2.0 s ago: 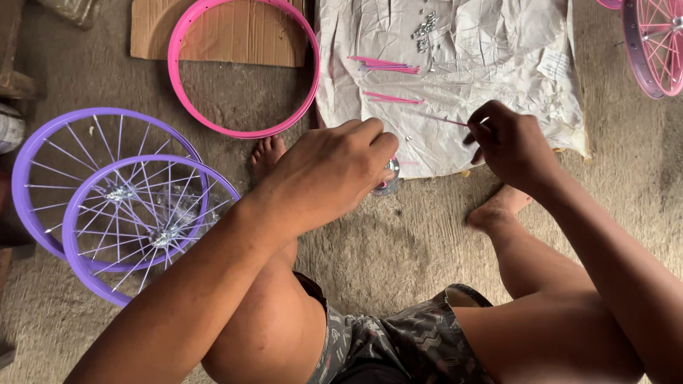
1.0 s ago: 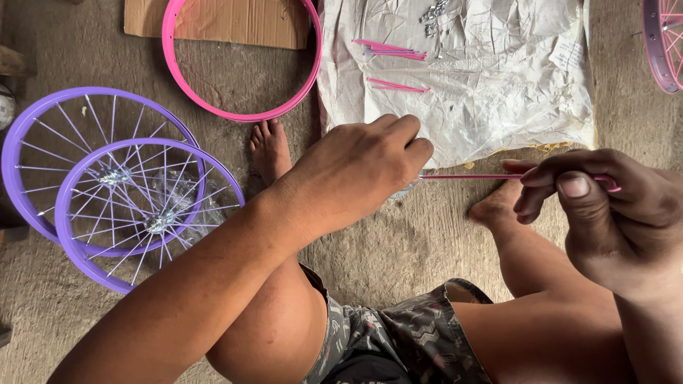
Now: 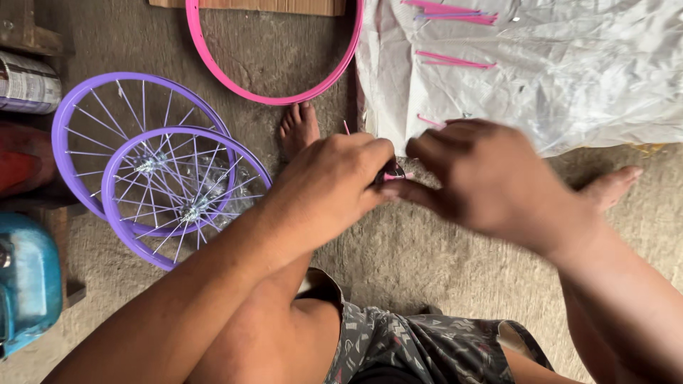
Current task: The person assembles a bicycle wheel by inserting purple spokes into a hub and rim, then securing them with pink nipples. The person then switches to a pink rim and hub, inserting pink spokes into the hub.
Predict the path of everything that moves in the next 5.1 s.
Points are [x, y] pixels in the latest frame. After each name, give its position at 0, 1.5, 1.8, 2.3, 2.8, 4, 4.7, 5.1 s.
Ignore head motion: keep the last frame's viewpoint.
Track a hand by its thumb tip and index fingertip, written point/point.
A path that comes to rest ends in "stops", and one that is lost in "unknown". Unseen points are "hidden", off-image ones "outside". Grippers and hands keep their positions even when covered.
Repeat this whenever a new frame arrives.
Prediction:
silver wheel hub with pink spokes: [391, 174] [500, 238] [492, 241] [488, 233] [480, 246] [376, 206] [373, 220] [384, 197]
pink spoke: [429, 121] [589, 243] [632, 239] [655, 250] [517, 236] hidden hidden hidden
bunch of pink spokes: [454, 12] [454, 12] [454, 12] [454, 12] [454, 12] [454, 12] [448, 15] [455, 48]
left hand: [396, 200]/[378, 177] [501, 254]/[487, 220] [494, 261]/[476, 227] [494, 255]/[472, 220] [488, 252]/[471, 218] [365, 240]/[365, 223] [364, 246]/[361, 239] [377, 238]/[371, 210]
right hand: [411, 194]/[427, 169] [543, 283]/[544, 256] [518, 281]/[528, 265] [516, 268]/[520, 253] [502, 272]/[504, 248] [478, 38]/[486, 18] [468, 32]/[472, 31] [483, 50]/[479, 52]

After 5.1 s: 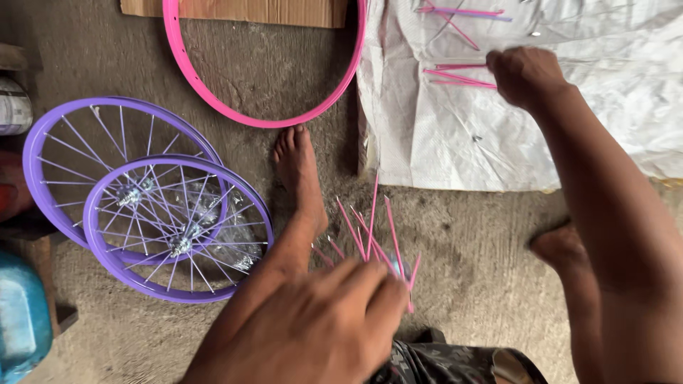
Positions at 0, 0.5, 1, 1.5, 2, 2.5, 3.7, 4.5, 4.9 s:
silver wheel hub with pink spokes: [393, 274] [449, 288] [473, 330] [481, 342] [492, 327] [482, 318] [498, 341] [512, 356] [501, 351]
bunch of pink spokes: [467, 68] outside outside outside outside outside outside outside outside
left hand: [386, 326]/[378, 288] [434, 291]/[426, 267] [465, 326]/[454, 299] [468, 335]/[451, 311] [471, 314]/[467, 297] [465, 314]/[465, 287] [500, 334]/[484, 297] [500, 335]/[498, 311] [486, 323]/[499, 305]
right hand: [496, 64]/[491, 64] [658, 266]/[605, 235] [657, 383]/[650, 327] [565, 381]/[535, 353] outside/[613, 380] outside/[586, 370] [608, 354]/[594, 332] [588, 376]/[593, 364] [560, 377]/[575, 369]

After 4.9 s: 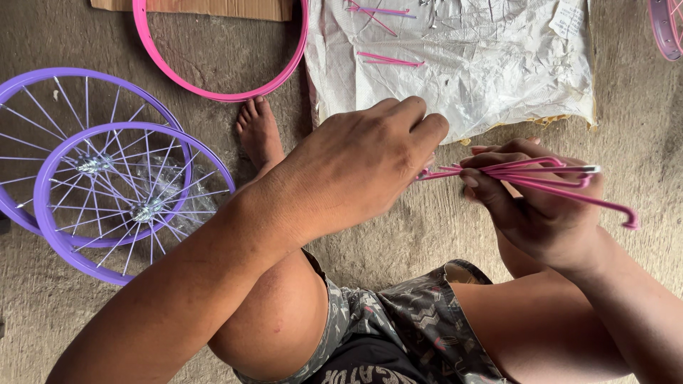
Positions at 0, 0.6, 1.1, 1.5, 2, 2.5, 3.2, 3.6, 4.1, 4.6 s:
silver wheel hub with pink spokes: [425, 171] [423, 173] [421, 176] [429, 177] [426, 179] hidden hidden hidden [432, 186] [428, 186]
bunch of pink spokes: [525, 174] [468, 208] [536, 166] [520, 165] [514, 163] [492, 179] [496, 186] [488, 186] [454, 180] [460, 177]
left hand: [411, 151]/[417, 133] [403, 157]/[410, 138] [399, 155]/[415, 131] [407, 159]/[424, 132] [407, 160]/[422, 134] [417, 163]/[425, 135] [418, 167]/[426, 138] [425, 176]/[428, 143] [418, 173]/[428, 145] [415, 170]/[434, 137]
right hand: [466, 183]/[472, 167] [436, 210]/[430, 190] [472, 182]/[467, 168] [458, 183]/[454, 171] [455, 184]/[452, 173] [442, 198]/[444, 187] [450, 188]/[450, 174] [448, 184]/[454, 177] [450, 180]/[461, 167] [466, 175]/[476, 166]

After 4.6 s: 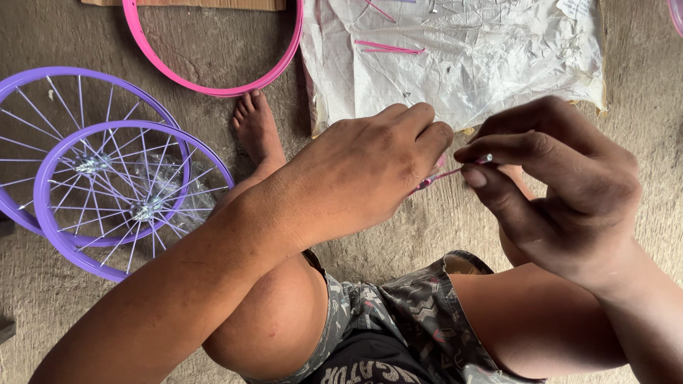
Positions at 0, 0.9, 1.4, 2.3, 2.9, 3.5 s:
bunch of pink spokes: [459, 170] [448, 197] [426, 200] [527, 179] [492, 178] hidden
left hand: [413, 162]/[432, 128] [408, 158]/[423, 131] [412, 160]/[422, 137] [402, 159]/[419, 130] [412, 159]/[424, 130] [401, 159]/[410, 132]
right hand: [464, 168]/[475, 158] [482, 150]/[462, 140] [458, 158]/[460, 140] [498, 185]/[492, 182] [455, 191]/[453, 181] [433, 170]/[439, 156]

